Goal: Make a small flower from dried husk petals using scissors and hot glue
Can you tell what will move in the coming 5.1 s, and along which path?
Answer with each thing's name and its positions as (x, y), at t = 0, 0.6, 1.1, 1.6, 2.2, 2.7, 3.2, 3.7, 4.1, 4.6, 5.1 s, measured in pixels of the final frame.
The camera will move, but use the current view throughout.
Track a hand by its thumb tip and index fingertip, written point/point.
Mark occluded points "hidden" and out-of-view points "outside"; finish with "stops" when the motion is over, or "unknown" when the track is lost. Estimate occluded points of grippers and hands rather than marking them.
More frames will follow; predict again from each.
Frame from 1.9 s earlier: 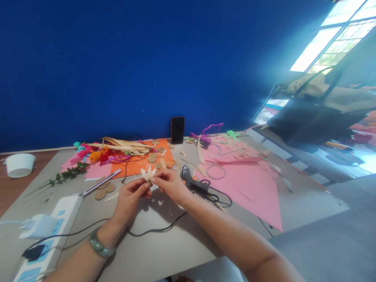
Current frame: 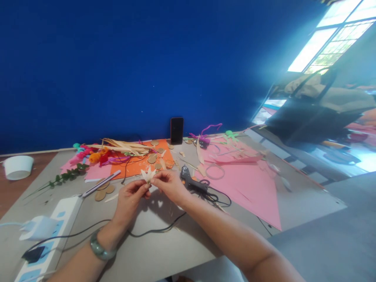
black hot glue gun: (190, 180) (188, 181) (188, 181) (187, 168) (175, 168) (163, 174) (163, 176) stops
left hand: (150, 185)/(148, 185) (145, 180)/(143, 182) stops
right hand: (150, 180)/(153, 184) (162, 172)/(161, 171) (203, 190)/(199, 185) (196, 178)/(197, 177) (177, 181)/(179, 179) (162, 184)/(162, 183) (163, 186)/(164, 187) (163, 186)/(165, 187) (163, 186)/(169, 191) stops

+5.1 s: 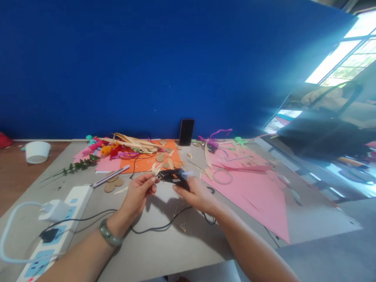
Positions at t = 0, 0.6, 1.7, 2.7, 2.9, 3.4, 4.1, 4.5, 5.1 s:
pale husk flower: (156, 172) (156, 172) (154, 170) (162, 176) stops
black hot glue gun: (174, 176) (174, 176) (183, 175) (192, 179) stops
left hand: (156, 178)/(155, 177) (156, 178)/(154, 177) (154, 177)/(152, 176) (161, 183)/(161, 183) (161, 183)/(161, 183) (162, 183)/(160, 182) (162, 185)/(160, 182) stops
right hand: (174, 185)/(179, 191) (174, 185)/(182, 192) (192, 182)/(191, 178) (163, 179)/(166, 182) (163, 179)/(167, 183) (164, 180)/(167, 185) (165, 180)/(166, 185) stops

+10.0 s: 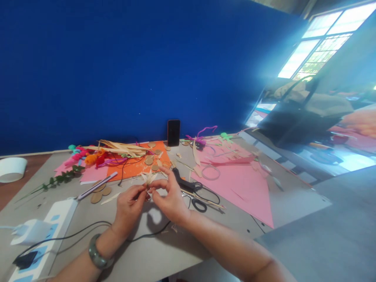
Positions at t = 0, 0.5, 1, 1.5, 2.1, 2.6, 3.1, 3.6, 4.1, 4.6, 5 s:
pale husk flower: (148, 179) (147, 179) (143, 176) (142, 176) (148, 172) (146, 174) (140, 179) (139, 180) (137, 176) (121, 170) (124, 170)
left hand: (146, 191)/(148, 190) (145, 190)/(146, 187) (144, 186)/(143, 184) (144, 185)/(144, 185) (145, 184)/(145, 183) (147, 187)/(144, 186) (146, 187)/(144, 189) (146, 188)/(144, 188) (143, 183)/(142, 185) (130, 176)/(128, 177) (133, 177)/(132, 177)
right hand: (154, 191)/(159, 169) (153, 191)/(159, 170) (154, 186)/(155, 176) (147, 191)/(148, 194) (153, 185)/(154, 188) (151, 187)/(153, 191) (149, 191)/(151, 195) (149, 191)/(150, 194) (149, 190)/(151, 183) unknown

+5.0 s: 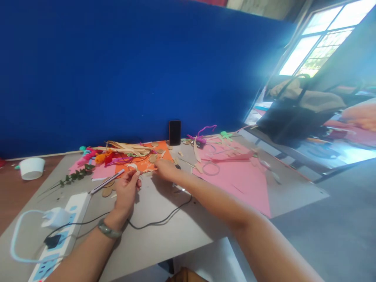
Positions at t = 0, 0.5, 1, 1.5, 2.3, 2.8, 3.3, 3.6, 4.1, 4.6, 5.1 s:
pale husk flower: (132, 167) (135, 167) (144, 170) (147, 171) stops
small dried husk petal: hidden (153, 163) (162, 163) (159, 170) (162, 165) (164, 167) (162, 172) (161, 173) (161, 171) (160, 171) (160, 168)
left hand: (139, 172)/(139, 173) (142, 172)/(141, 173) (149, 176)/(147, 178) (150, 178)/(148, 180) (151, 179)/(153, 180) (152, 178)/(151, 182) (154, 181)/(154, 184) (154, 180)/(154, 184) (154, 181)/(150, 182) stops
right hand: (154, 172)/(156, 170) (155, 169)/(152, 169) (160, 168)/(161, 169) (162, 170)/(159, 168) (167, 163)/(167, 164) (164, 169)/(169, 169) (161, 172)/(164, 173) (161, 173)/(161, 173) (162, 170)/(165, 167) (162, 172)/(161, 166) (165, 170)/(162, 169)

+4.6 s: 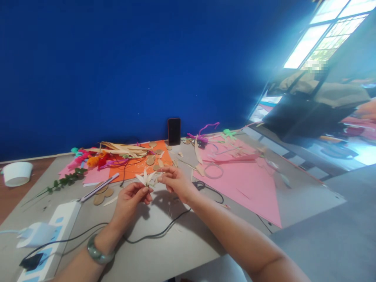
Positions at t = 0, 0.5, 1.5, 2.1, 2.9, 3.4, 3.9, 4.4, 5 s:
pale husk flower: (146, 179) (144, 178) (144, 179) (145, 182) (151, 188) (149, 184) stops
small dried husk petal: (156, 177) (156, 174) (157, 175) (156, 180) (155, 185) (153, 182) stops
left hand: (148, 187)/(146, 190) (146, 186)/(146, 189) (147, 187)/(145, 189) (151, 190)/(147, 189) (154, 198)/(152, 199) (152, 194)/(149, 196) (152, 194)/(150, 195) stops
right hand: (158, 178)/(157, 171) (162, 177)/(159, 175) (160, 178)/(158, 169) (158, 181)/(158, 182) (159, 188)/(157, 187) (154, 189)/(158, 181) (153, 186)/(156, 189) stops

